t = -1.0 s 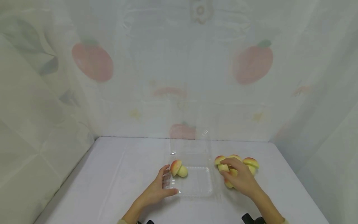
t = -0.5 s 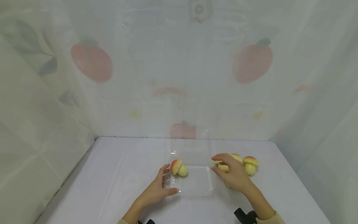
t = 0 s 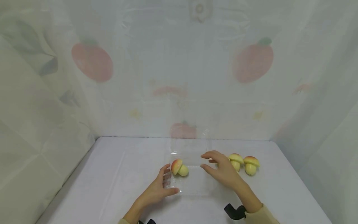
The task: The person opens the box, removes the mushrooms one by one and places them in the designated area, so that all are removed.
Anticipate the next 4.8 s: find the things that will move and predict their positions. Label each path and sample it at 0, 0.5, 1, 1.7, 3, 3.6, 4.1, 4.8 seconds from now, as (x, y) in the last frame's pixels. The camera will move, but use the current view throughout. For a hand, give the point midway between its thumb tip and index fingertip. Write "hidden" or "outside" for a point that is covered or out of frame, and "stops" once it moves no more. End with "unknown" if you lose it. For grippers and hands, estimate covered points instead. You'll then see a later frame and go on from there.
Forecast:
yellow toy mushroom with red-tinged cap: (180, 168) (180, 168) (180, 168) (179, 168) (181, 170) (185, 168) (191, 167) (202, 166)
right hand: (197, 163) (188, 161) (181, 160) (175, 163) (174, 167) (179, 165) (186, 163) (197, 163)

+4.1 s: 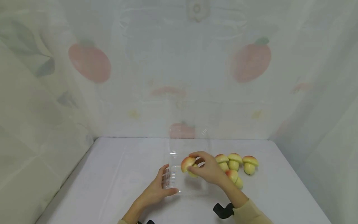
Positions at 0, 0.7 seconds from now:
yellow toy mushroom with red-tinged cap: (190, 167) (201, 166)
right hand: (184, 163) (196, 163)

